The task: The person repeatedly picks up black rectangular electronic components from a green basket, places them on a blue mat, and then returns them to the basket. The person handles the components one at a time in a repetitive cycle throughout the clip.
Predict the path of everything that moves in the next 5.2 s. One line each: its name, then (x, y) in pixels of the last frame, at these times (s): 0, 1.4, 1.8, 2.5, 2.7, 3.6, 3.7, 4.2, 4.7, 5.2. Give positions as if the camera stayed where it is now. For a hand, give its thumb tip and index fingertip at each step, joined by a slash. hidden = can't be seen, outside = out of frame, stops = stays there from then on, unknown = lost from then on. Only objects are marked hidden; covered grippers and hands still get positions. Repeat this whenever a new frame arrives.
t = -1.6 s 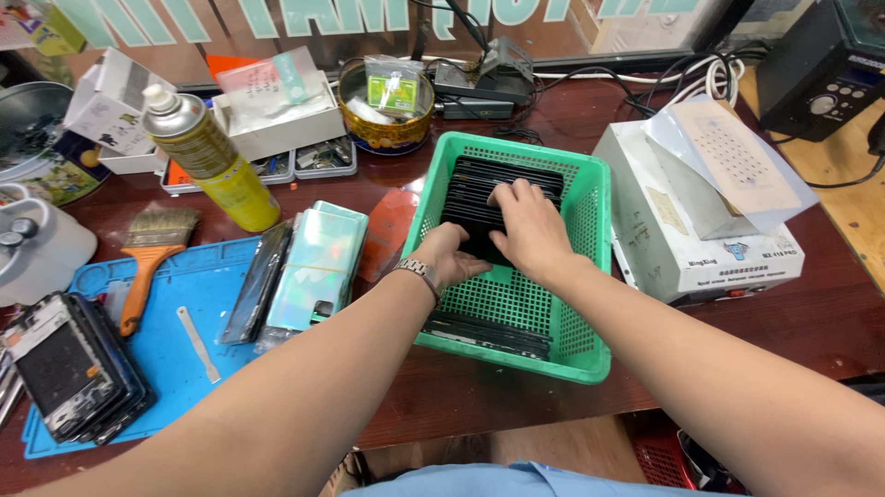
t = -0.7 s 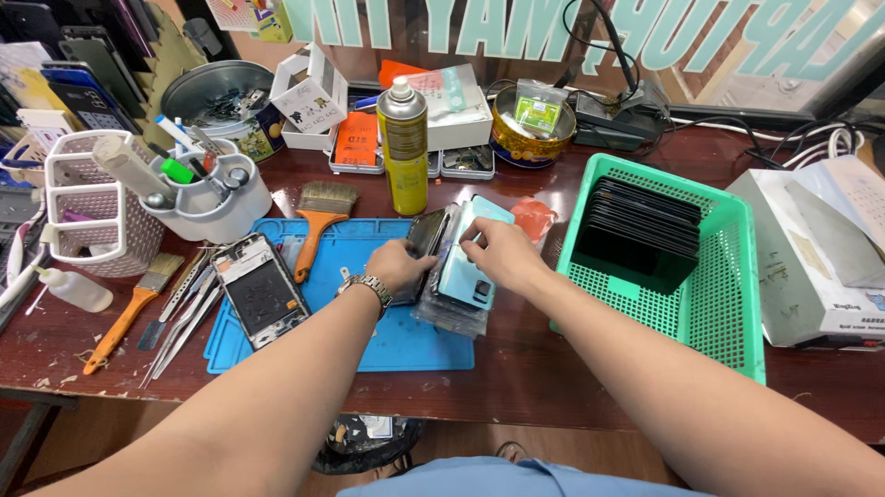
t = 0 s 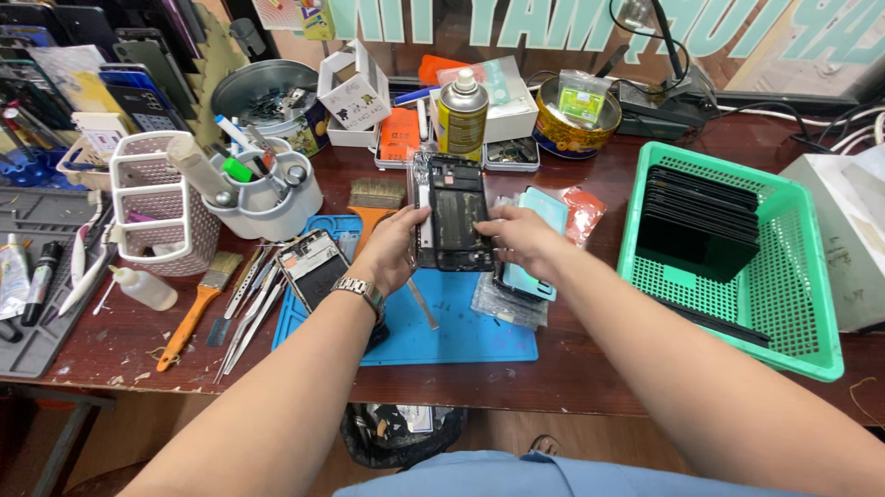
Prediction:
black phone frame in clear wrap: (454, 214) (702, 233) (761, 271) (704, 310) stops
black phone screen assembly: (318, 273) (318, 273) (318, 273) (318, 273) (318, 273) (346, 288) (342, 289) (345, 291) (430, 246) (443, 247)
left hand: (424, 210)/(434, 206) (682, 231)/(696, 218) (717, 274)/(717, 264) (691, 298)/(666, 299) (704, 294)/(684, 287) (322, 249)/(291, 254) (315, 260)/(328, 273) (332, 277)/(339, 288) (426, 236)/(426, 246) (444, 225)/(417, 217)
right hand: (481, 226)/(479, 219) (754, 229)/(750, 200) (778, 291)/(781, 276) (716, 294)/(711, 313) (713, 287)/(716, 304) (389, 259)/(392, 260) (357, 269)/(356, 279) (344, 294)/(352, 294) (433, 251)/(429, 256) (462, 249)/(467, 239)

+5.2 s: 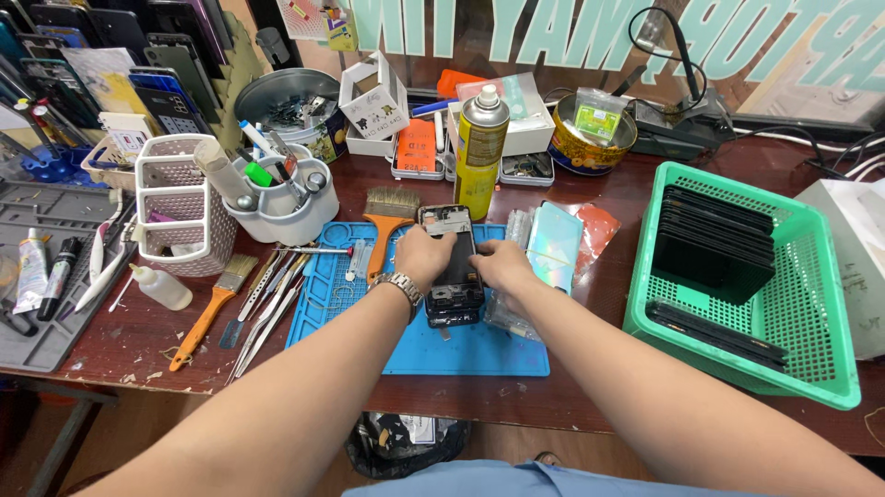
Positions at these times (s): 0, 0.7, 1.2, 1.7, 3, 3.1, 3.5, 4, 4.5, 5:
black phone screen assembly: (451, 257) (426, 217) (469, 208) (468, 203) (593, 198) (663, 195) (687, 259) (690, 259) (694, 261) (699, 266)
phone frame with white backing panel: hidden hidden (479, 216) (540, 202) (455, 249) stops
left hand: (454, 235)/(426, 226) (415, 202)/(426, 205) (462, 191)/(466, 182) (467, 196)/(475, 186) (577, 182)/(583, 183) (623, 190)/(626, 193) (663, 241)/(662, 246) (653, 240)/(656, 240) (675, 238)/(677, 242) (598, 190)/(587, 214)
right hand: (470, 259)/(475, 249) (454, 229)/(452, 212) (465, 221)/(460, 232) (559, 201)/(526, 204) (629, 226)/(619, 208) (696, 226)/(687, 205) (751, 264)/(729, 250) (761, 256)/(779, 233) (749, 262)/(753, 260) (625, 210)/(613, 200)

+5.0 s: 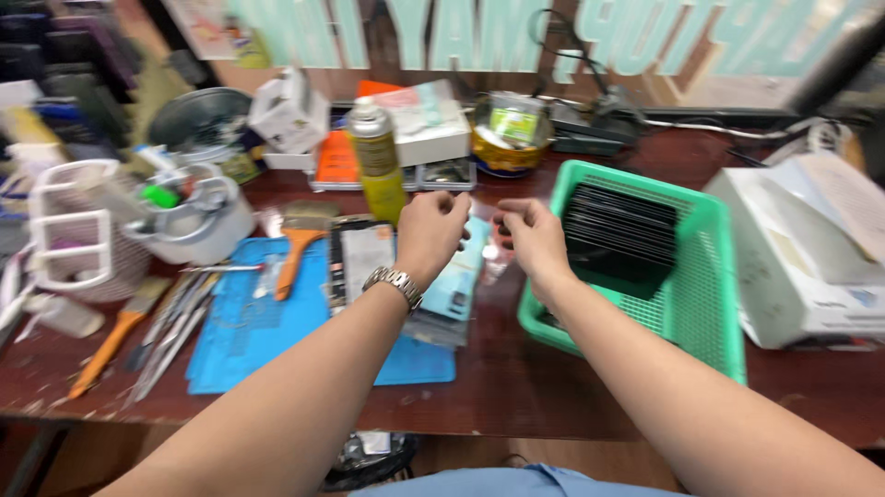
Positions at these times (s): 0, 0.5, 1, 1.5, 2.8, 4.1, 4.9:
phone frame with white backing panel: (364, 258) (359, 275) (343, 250) (474, 233) (600, 323) (605, 330) hidden
gold-edged phone frame with white center: hidden hidden (349, 271) (349, 271) (349, 271) (351, 270) (368, 245)
left hand: (465, 198)/(464, 222) (342, 255)/(333, 258) (341, 182)/(371, 206) (418, 173)/(450, 191) (600, 309)/(574, 316) (322, 271)/(320, 264) (328, 260)/(331, 246)
right hand: (508, 215)/(501, 206) (377, 262)/(392, 252) (350, 229)/(349, 220) (502, 231)/(492, 213) (602, 304)/(600, 313) (373, 272)/(390, 259) (395, 260)/(394, 247)

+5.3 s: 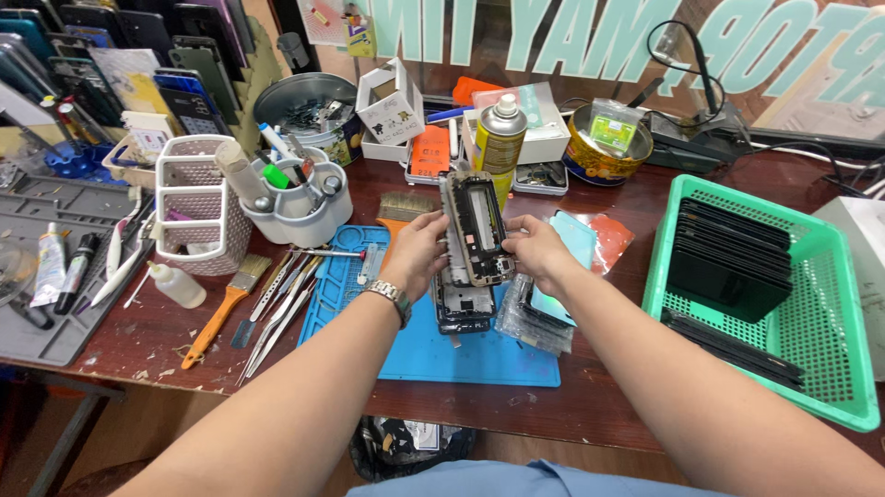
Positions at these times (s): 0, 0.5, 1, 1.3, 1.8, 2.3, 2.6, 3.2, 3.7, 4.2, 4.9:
gold-edged phone frame with white center: (477, 229) (658, 219) (738, 305) (722, 313) (716, 321) (734, 319) hidden hidden hidden hidden hidden
silver phone frame with blue strip: (460, 276) (452, 259) (452, 259) (452, 259) (452, 259) (452, 259) (452, 259) (458, 265) (488, 231) (489, 226) (516, 254)
gold phone midframe with gray center: hidden hidden hidden hidden hidden hidden hidden hidden (458, 261) (455, 281) (455, 260)
left hand: (446, 218)/(450, 213) (622, 221)/(615, 211) (724, 285)/(723, 266) (692, 314)/(694, 304) (698, 316)/(682, 312) (686, 254)/(688, 252) (529, 231)/(528, 226) (438, 255)/(439, 261) (437, 248)/(437, 251) (462, 201)/(470, 197) (434, 270)/(431, 266)
right hand: (505, 244)/(502, 228) (681, 236)/(666, 211) (750, 318)/(727, 296) (738, 330)/(703, 308) (687, 302)/(672, 307) (707, 235)/(700, 241) (608, 226)/(603, 227) (435, 286)/(477, 237) (501, 216)/(479, 220) (516, 227)/(498, 224) (524, 256)/(531, 239)

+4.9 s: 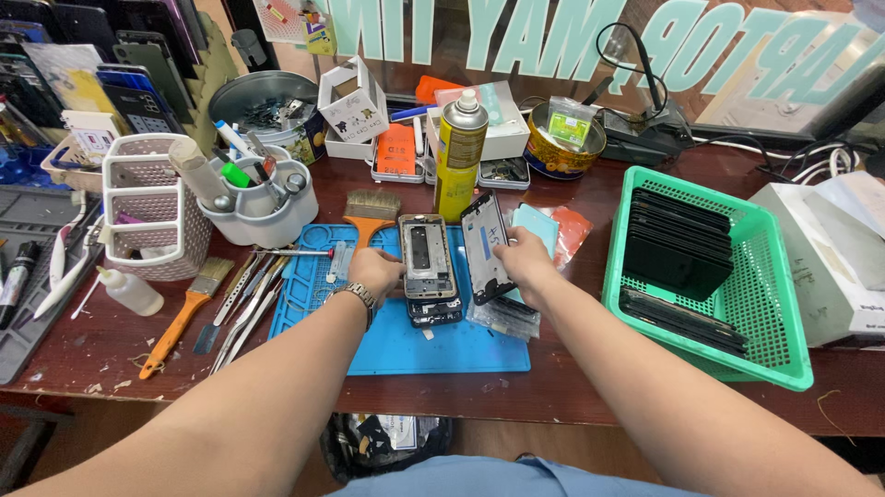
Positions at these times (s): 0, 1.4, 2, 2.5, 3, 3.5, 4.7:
silver phone frame with blue strip: (487, 248) (697, 251) (684, 296) (677, 295) hidden hidden hidden
gold phone midframe with gray center: (427, 257) (698, 257) (684, 300) (676, 300) hidden hidden hidden
blue-edged phone frame with dotted black panel: (434, 309) (434, 309) (434, 309) (434, 309) (437, 258) (432, 251) (473, 222)
left hand: (406, 268)/(403, 264) (649, 210)/(643, 206) (667, 291)/(654, 279) (659, 232)/(656, 220) (409, 246)/(386, 251) (412, 249)/(416, 252) (446, 220)/(456, 215)
right hand: (495, 250)/(500, 234) (726, 262)/(721, 245) (697, 285)/(689, 285) (680, 237)/(679, 236) (459, 254)/(451, 249) (442, 259)/(448, 245) (507, 235)/(501, 224)

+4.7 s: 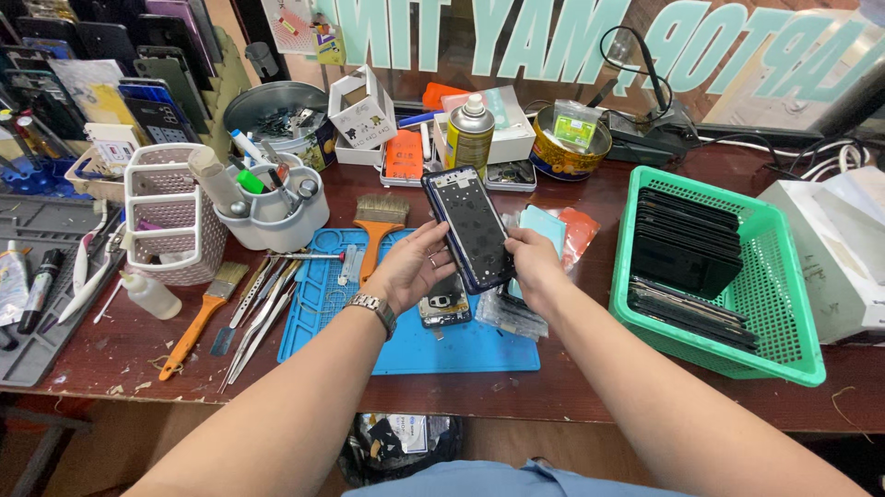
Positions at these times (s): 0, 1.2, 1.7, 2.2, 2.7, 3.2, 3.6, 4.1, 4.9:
blue-edged phone frame with dotted black panel: (470, 228) (704, 256) (692, 285) (690, 293) stops
gold-rimmed Samsung phone screen: (444, 297) (444, 297) (444, 297) (444, 297) (444, 297) (433, 273) (470, 231) (490, 222) (655, 231)
left hand: (444, 226)/(454, 220) (678, 234)/(670, 215) (681, 286)/(667, 274) (668, 250)/(669, 237) (403, 257)/(394, 257) (415, 275)/(415, 275) (425, 225)/(442, 229) (456, 201)/(462, 201) (622, 204)/(622, 204)
right hand: (507, 240)/(501, 229) (728, 273)/(726, 255) (704, 294)/(692, 285) (676, 236)/(666, 234) (500, 238)/(486, 240) (451, 265)/(449, 273) (484, 235)/(470, 235) (500, 221)/(465, 231) (676, 245)/(655, 233)

